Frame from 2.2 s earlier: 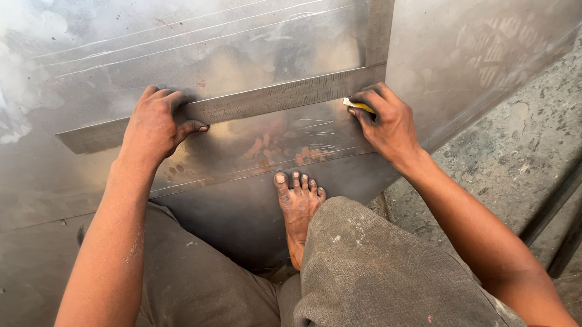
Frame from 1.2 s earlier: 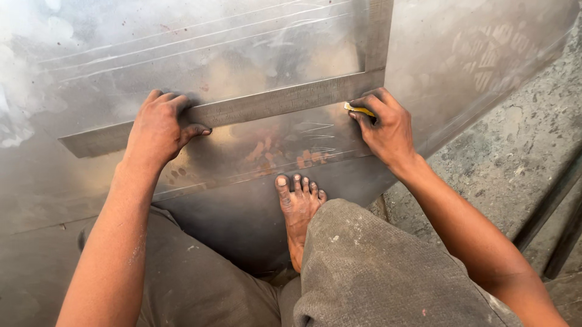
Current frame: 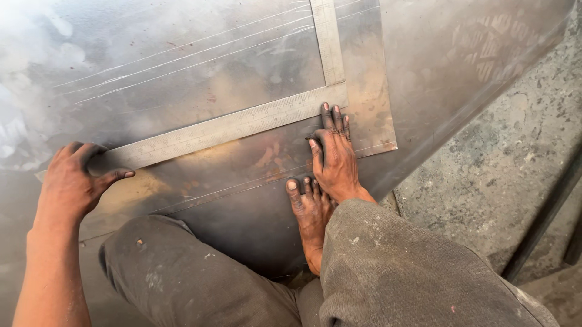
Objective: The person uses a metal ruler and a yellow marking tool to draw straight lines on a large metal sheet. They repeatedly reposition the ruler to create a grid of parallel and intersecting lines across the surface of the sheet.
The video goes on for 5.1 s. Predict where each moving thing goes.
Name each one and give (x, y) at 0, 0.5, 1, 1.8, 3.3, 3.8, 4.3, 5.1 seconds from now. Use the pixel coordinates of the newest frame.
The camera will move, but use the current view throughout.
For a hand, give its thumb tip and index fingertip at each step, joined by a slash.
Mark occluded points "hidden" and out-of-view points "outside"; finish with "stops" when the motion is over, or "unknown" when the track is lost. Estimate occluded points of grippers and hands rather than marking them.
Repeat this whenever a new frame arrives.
L-shaped steel square ruler: (207, 134) (209, 132) (216, 130) (201, 132) (239, 115) (236, 115) stops
yellow marking tool: (314, 139) (315, 139) (337, 142) (311, 131) (183, 152) (180, 147) stops
left hand: (130, 176)/(96, 152) (127, 173)/(99, 150) (131, 168)/(108, 141) (110, 177)/(81, 150) (123, 165)/(94, 133) (126, 164)/(95, 134) stops
right hand: (314, 141)/(316, 136) (315, 140)/(316, 136) (330, 144)/(332, 138) (311, 133)/(312, 131) (188, 158)/(180, 150) (186, 152)/(184, 147) stops

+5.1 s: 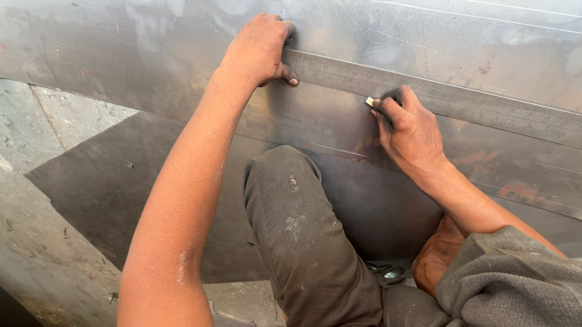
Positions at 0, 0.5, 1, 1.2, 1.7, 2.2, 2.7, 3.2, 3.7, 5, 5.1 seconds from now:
yellow marking tool: (373, 104) (372, 103) (372, 103) (372, 104) (371, 103) (363, 106) (370, 105) (366, 101) (371, 109) (420, 136) (424, 138)
right hand: (374, 112)/(380, 108) (373, 114)/(376, 107) (373, 114)/(377, 107) (373, 113)/(378, 108) (373, 114)/(376, 107) (366, 114)/(368, 106) (369, 111)/(372, 104) (372, 121)/(372, 116) (369, 115)/(372, 106) (365, 183)/(362, 169) (428, 148)/(429, 131)

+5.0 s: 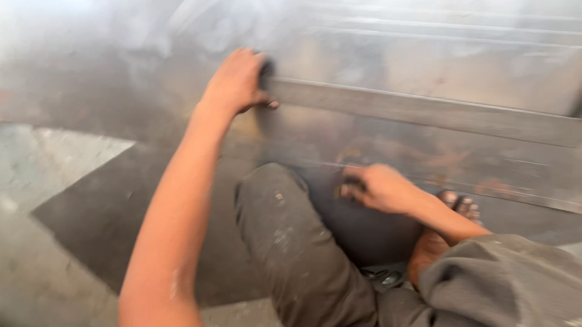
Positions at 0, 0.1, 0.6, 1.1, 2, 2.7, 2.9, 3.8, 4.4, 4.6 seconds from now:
L-shaped steel square ruler: (418, 111) (411, 114) (403, 92) outside outside outside outside outside stops
yellow marking tool: (396, 145) (400, 146) outside outside outside outside outside outside outside outside
left hand: (273, 106)/(262, 67) (267, 107)/(257, 70) (271, 90)/(264, 51) outside outside outside outside outside outside outside
right hand: (350, 194)/(347, 181) (405, 155)/(405, 140) outside outside outside outside outside outside outside outside

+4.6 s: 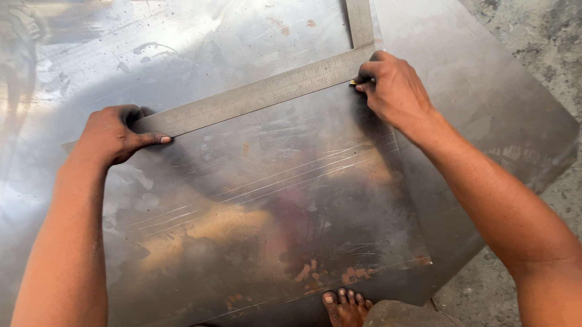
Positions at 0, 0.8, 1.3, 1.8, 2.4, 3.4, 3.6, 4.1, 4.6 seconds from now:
L-shaped steel square ruler: (236, 102) (234, 102) (236, 101) (237, 102) (239, 101) (187, 128) (189, 128) (196, 127) (227, 110)
yellow marking tool: (355, 83) (374, 108) (356, 89) (360, 112) (352, 87) (305, 116) (306, 117) (312, 116) (195, 150)
left hand: (169, 144)/(145, 118) (168, 147)/(136, 116) (169, 147)/(137, 116) (171, 147)/(144, 118) (171, 147)/(142, 116) (89, 183)/(49, 161) (95, 183)/(57, 165) (96, 185)/(60, 161) (101, 178)/(73, 152)
right hand: (361, 87)/(362, 84) (362, 113)/(365, 102) (346, 93)/(350, 87) (352, 127)/(353, 119) (348, 90)/(350, 87) (307, 117)/(310, 118) (308, 118)/(311, 119) (314, 117)/(318, 112) (199, 155)/(197, 146)

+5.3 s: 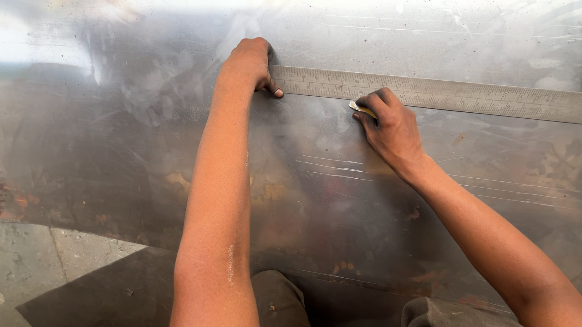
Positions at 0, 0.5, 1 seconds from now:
right hand: (356, 114)/(360, 105) (357, 112)/(361, 104) (355, 165)/(355, 163)

